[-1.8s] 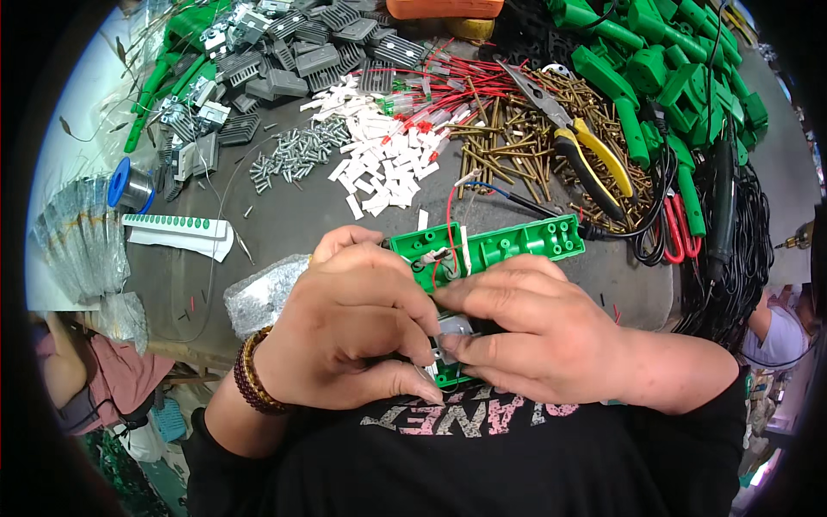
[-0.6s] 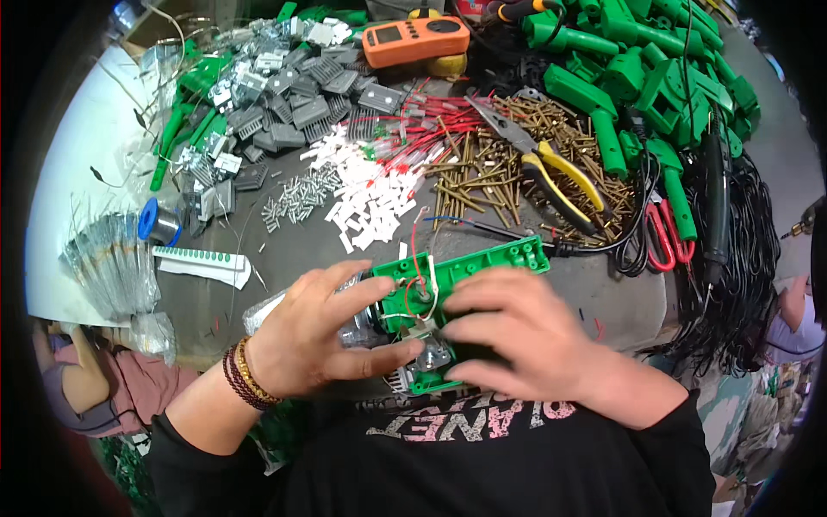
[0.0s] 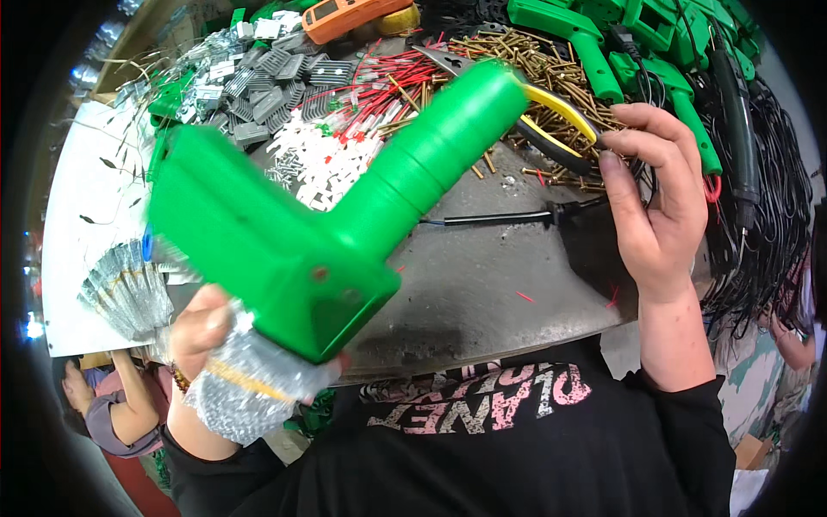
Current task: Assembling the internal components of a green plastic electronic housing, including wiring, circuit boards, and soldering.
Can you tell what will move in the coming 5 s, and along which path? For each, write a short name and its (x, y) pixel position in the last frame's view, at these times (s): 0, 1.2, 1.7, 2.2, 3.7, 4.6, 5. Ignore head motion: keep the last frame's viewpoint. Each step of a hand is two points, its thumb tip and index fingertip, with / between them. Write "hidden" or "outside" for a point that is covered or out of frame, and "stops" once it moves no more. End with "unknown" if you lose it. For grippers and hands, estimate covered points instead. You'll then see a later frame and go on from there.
green plastic housing assembly with bubble-wrapped plate: (317, 246) (401, 279) (411, 284) (418, 278) (352, 280) stops
black and yellow soldering iron: outside outside outside outside outside (446, 137) (426, 160)
thin solder wire strand: (217, 248) (217, 248) (217, 248) (217, 248) (184, 198) (309, 330) (318, 327)
left hand: (217, 303)/(290, 251) (394, 397)/(364, 320) (398, 381)/(357, 339) (383, 371)/(365, 325) (214, 225)/(210, 215) (290, 351)/(288, 332) (284, 336)/(298, 328)
right hand: (613, 159)/(616, 131) (439, 369)/(409, 335) (457, 385)/(429, 378) (459, 379)/(428, 378) outside (535, 31)/(497, 56) (519, 46)/(480, 70)

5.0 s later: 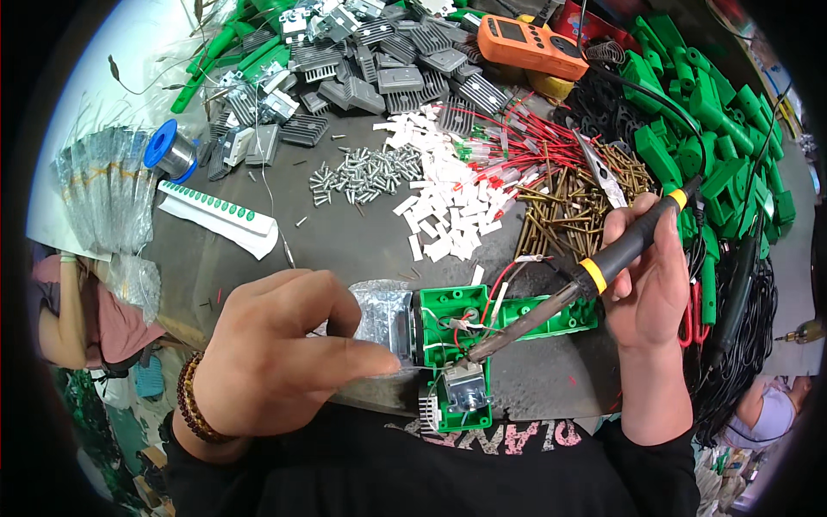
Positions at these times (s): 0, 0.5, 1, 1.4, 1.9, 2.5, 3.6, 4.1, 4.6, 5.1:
black and yellow soldering iron: (602, 268) (604, 272) (605, 276) (603, 275) (604, 278) (598, 278) (591, 282) stops
thin solder wire strand: (416, 370) (428, 364) (442, 365) (449, 364) hidden hidden hidden hidden hidden hidden
left hand: (349, 361)/(393, 366) (357, 352)/(406, 359) (369, 361)/(416, 365) (380, 367)/(421, 364) (444, 344)/(447, 319) (448, 354)/(458, 346) (439, 337)/(464, 320) (433, 338)/(456, 323) (440, 347)/(457, 327) (432, 348)/(458, 337)
right hand: (674, 209)/(639, 203) (680, 214)/(645, 205) (686, 218)/(647, 204) (685, 217)/(648, 202) (682, 219)/(644, 204) (687, 217)/(648, 198) (688, 223)/(647, 206) (689, 227)/(649, 213) (694, 230)/(650, 211) (695, 235)/(651, 215)

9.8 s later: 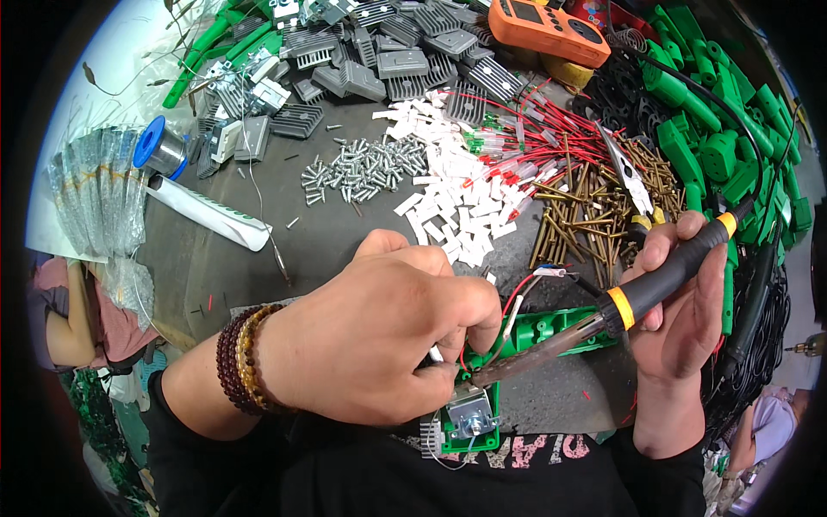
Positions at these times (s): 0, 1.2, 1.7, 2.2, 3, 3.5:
black and yellow soldering iron: (628, 302) (673, 292) (675, 290) (679, 291) (716, 282) (670, 313)
left hand: (437, 368)/(469, 348) (436, 369)/(470, 350) (436, 369)/(471, 351) (433, 370)/(471, 355) (453, 439)/(476, 401) (370, 405)/(359, 366)
right hand: (721, 244)/(685, 224) (751, 241)/(721, 214) (753, 241)/(722, 211) (756, 244)/(724, 210) (780, 254)/(760, 215) (746, 277)/(724, 252)

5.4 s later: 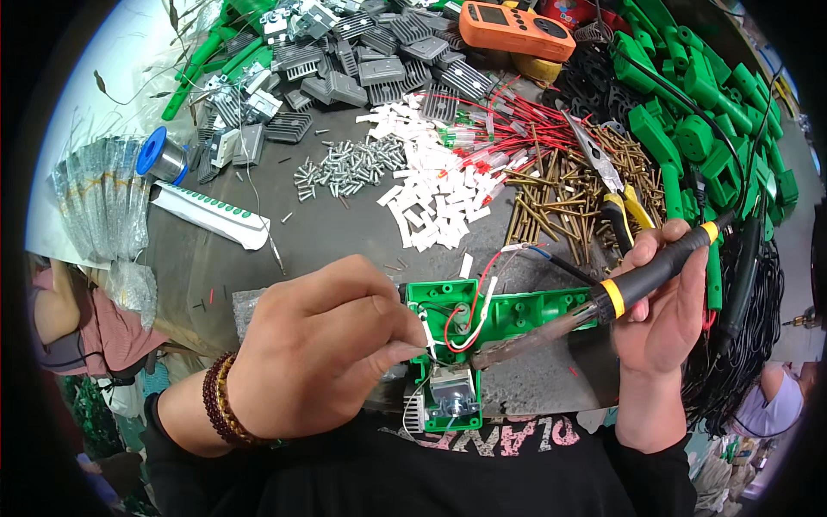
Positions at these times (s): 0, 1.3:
thin solder wire strand: (437, 357) (264, 251)
left hand: (403, 351)/(404, 338) (505, 278)/(518, 254)

